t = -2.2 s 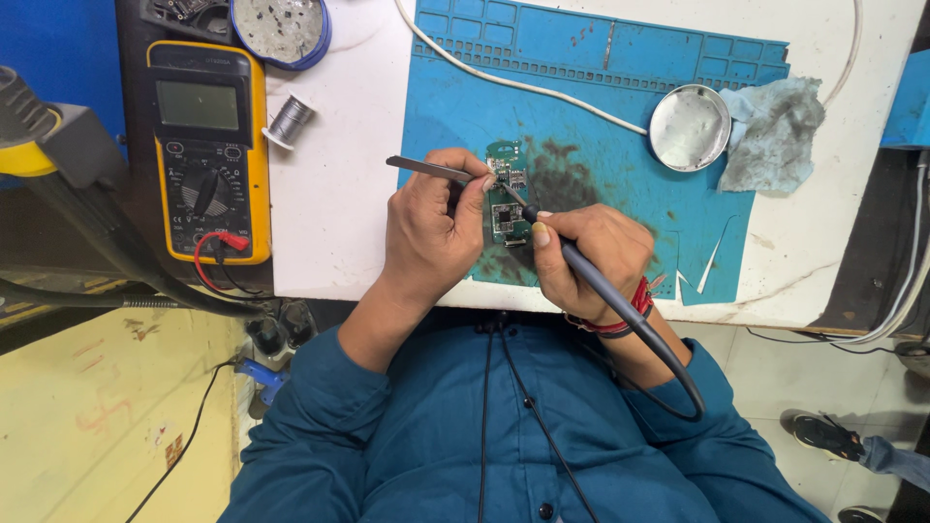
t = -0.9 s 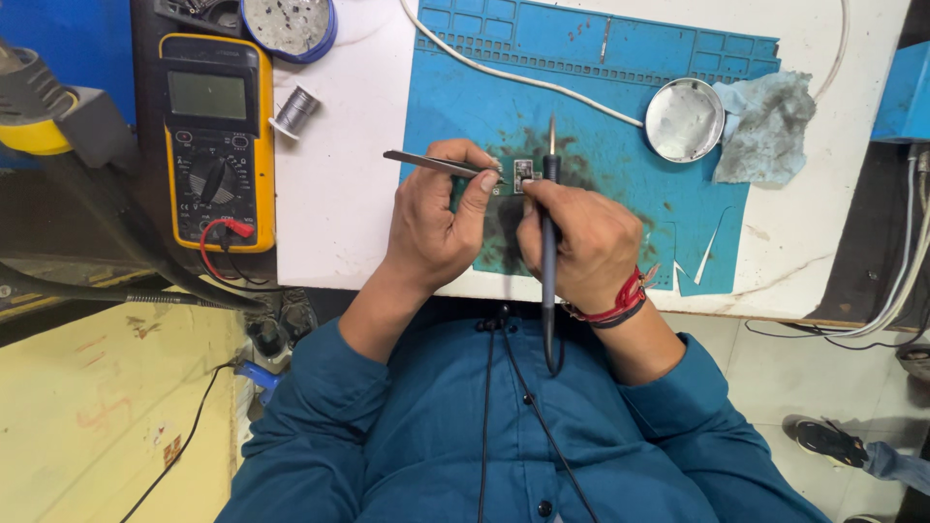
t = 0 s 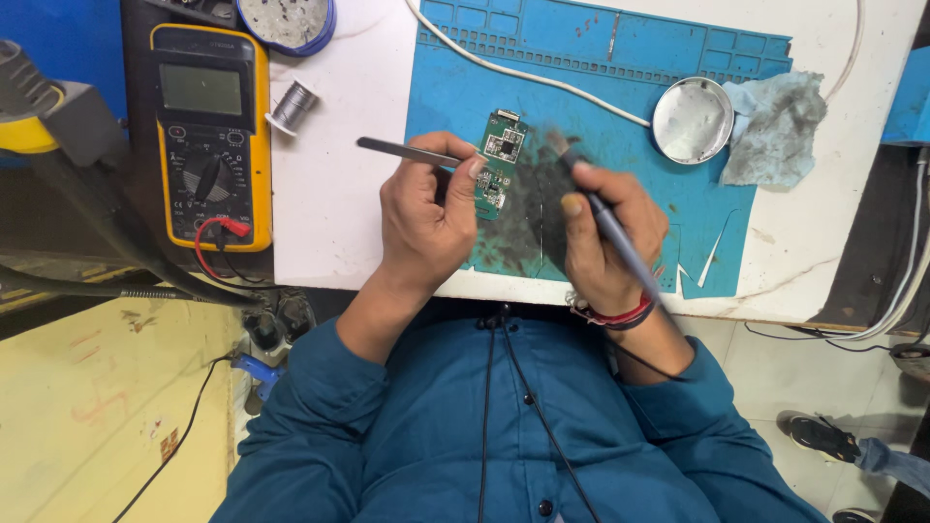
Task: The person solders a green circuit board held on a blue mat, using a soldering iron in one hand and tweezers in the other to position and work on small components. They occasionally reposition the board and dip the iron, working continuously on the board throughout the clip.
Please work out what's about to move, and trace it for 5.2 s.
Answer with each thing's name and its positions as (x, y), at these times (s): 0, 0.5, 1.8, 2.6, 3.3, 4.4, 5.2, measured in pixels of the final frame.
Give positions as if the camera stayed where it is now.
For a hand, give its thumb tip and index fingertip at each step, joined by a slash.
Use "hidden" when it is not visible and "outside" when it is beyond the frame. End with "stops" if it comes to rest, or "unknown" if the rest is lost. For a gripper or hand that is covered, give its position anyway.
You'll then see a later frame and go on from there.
gray soldering iron: (607, 222) (597, 234) stops
right hand: (567, 196)/(583, 172) (552, 204)/(554, 202) stops

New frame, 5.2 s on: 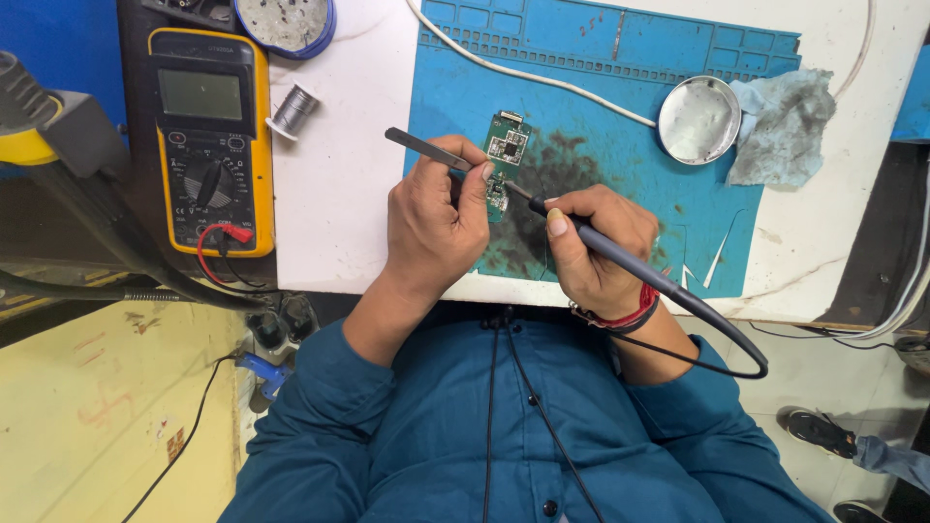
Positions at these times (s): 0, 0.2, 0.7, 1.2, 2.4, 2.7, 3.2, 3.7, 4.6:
metal tweezers: (434, 153) (435, 152) (436, 152) (437, 153) (446, 161) stops

